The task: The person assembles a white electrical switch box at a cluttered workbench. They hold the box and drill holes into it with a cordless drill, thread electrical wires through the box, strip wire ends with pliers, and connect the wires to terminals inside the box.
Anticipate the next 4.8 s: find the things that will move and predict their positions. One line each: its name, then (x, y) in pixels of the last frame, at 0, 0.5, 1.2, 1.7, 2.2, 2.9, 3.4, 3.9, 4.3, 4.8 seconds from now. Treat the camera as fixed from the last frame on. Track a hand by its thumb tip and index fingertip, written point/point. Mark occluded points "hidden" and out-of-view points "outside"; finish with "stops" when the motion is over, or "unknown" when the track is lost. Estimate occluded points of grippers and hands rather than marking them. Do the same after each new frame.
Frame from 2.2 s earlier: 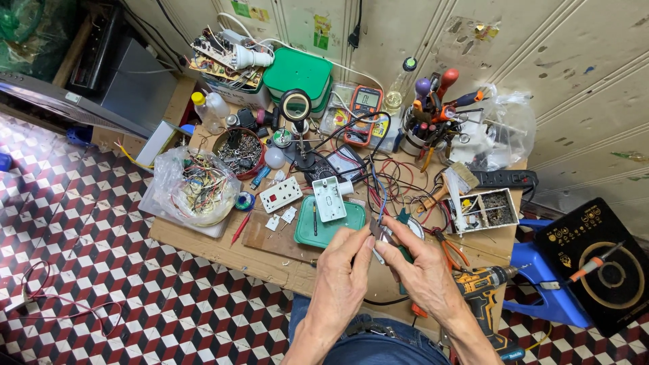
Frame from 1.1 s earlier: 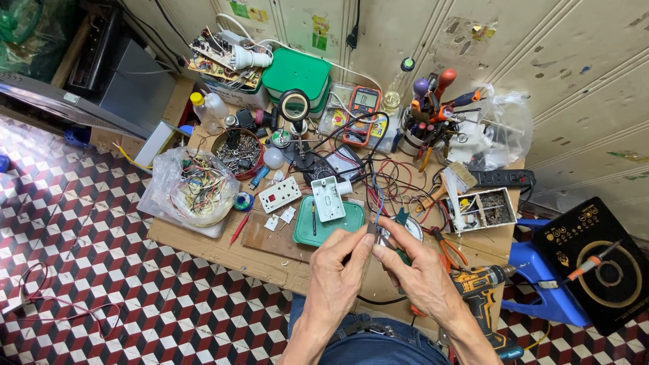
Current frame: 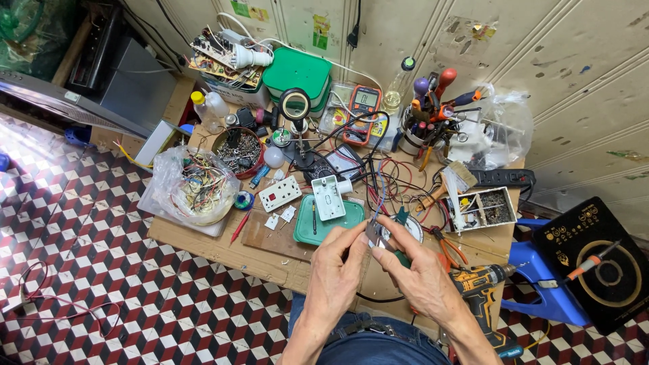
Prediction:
green utility knife: (399, 255) (401, 253) (404, 250) (404, 258) (403, 257) (405, 251) (413, 278) (405, 256) (406, 254) (408, 251)
left hand: (365, 237)/(367, 221) (369, 241)/(373, 219) (372, 246)/(376, 229) (366, 237)/(373, 221) (370, 240)/(371, 226) (372, 245)/(374, 232) (362, 230)/(374, 224) (372, 235)/(380, 229) (372, 237)/(376, 226) (378, 242)/(380, 227)
right hand: (377, 254)/(380, 219) (380, 249)/(382, 220) (383, 248)/(381, 224) (380, 255)/(383, 220) (381, 251)/(383, 222) (384, 249)/(384, 223) (396, 245)/(393, 219) (383, 249)/(390, 215) (383, 248)/(386, 218) (389, 246)/(388, 222)

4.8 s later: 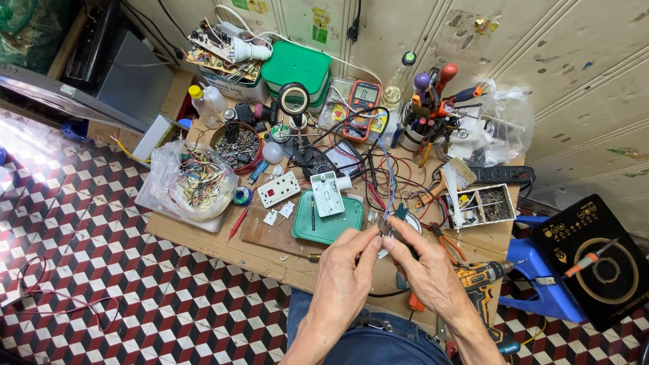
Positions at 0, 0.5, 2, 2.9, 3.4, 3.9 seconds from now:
green utility knife: (408, 249) (405, 255) (408, 250) (425, 268) (418, 243) (421, 245)
black cable with blue inner wire: (376, 295) (372, 296) (379, 296) (374, 207) (330, 229) (323, 235)
left hand: (377, 241)/(380, 226) (372, 238)/(375, 224) (378, 247)/(378, 226) (374, 213)/(380, 205) (385, 225)/(388, 204) (386, 224)/(387, 207)
right hand: (389, 244)/(388, 220) (385, 249)/(386, 218) (389, 245)/(385, 224) (413, 233)/(409, 206) (397, 237)/(401, 205) (399, 239)/(402, 207)

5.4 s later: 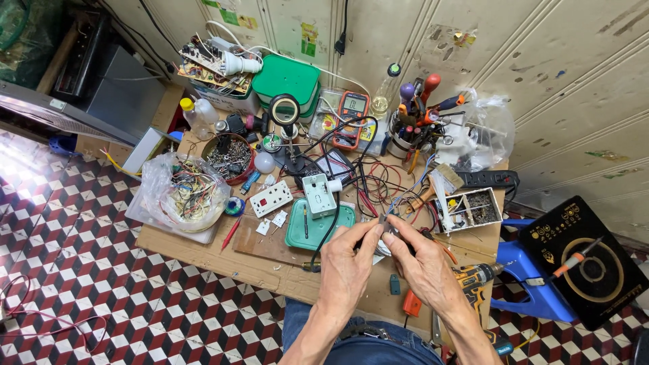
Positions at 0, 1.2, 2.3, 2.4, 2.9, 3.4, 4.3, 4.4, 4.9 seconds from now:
green utility knife: (408, 247) (409, 257) (414, 261) (415, 260) (412, 257) (415, 256) (429, 285) (420, 278) (414, 260)
black cable with blue inner wire: (318, 248) (318, 247) (324, 250) (324, 250) (322, 250) (322, 250) (330, 246) (332, 246) (323, 248)
left hand: (378, 231)/(379, 220) (379, 236)/(381, 225) (383, 244)/(386, 227) (379, 241)/(380, 227) (378, 241)/(378, 226) (385, 246)/(387, 228) (384, 240)/(386, 228) stops
right hand: (388, 240)/(388, 218) (389, 249)/(394, 221) (399, 245)/(395, 225) (393, 251)/(393, 228) (390, 251)/(392, 226) (396, 250)/(395, 228) (418, 246)/(410, 226) (408, 250)/(403, 228) (393, 256)/(392, 223)

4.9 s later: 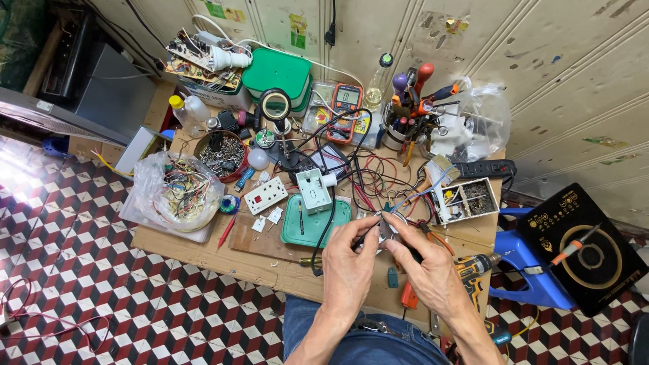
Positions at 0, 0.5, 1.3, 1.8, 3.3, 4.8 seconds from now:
green utility knife: (411, 250) (411, 251) (413, 249) (394, 245) (421, 250) (419, 253)
black cable with blue inner wire: (319, 241) (314, 242) (312, 239) (359, 214) (338, 216) (337, 212)
left hand: (375, 231)/(374, 219) (375, 230)/(372, 220) (375, 229)/(371, 220) (351, 216)/(363, 209) (372, 226)/(380, 226) (368, 221)/(376, 223)
right hand: (390, 247)/(388, 214) (390, 248)/(390, 211) (391, 240)/(387, 212) (373, 240)/(370, 206) (405, 212)/(403, 189) (404, 220)/(401, 197)

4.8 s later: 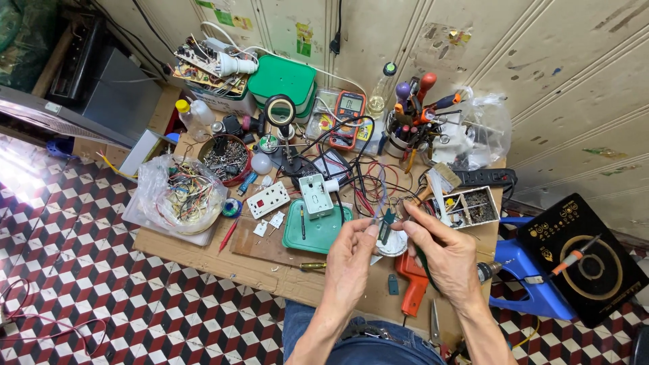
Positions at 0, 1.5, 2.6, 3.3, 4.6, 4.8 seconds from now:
green utility knife: (423, 262) (399, 263) (451, 266) stops
black cable with blue inner wire: (343, 219) (344, 221) (336, 235) (312, 271) (285, 269) (282, 270)
white switch box with bulb socket: (316, 195) (316, 195) (316, 195) (313, 191) (279, 182) (275, 181)
left hand: (373, 229)/(381, 231) (372, 232)/(378, 221) (375, 264)/(379, 250) (312, 200)/(306, 201) (281, 195)/(292, 192) (281, 196)/(289, 191)
right hand: (409, 229)/(406, 206) (383, 243)/(376, 223) (390, 224)/(384, 210) (343, 255)/(342, 243) (322, 222)/(313, 229) (315, 226)/(307, 231)

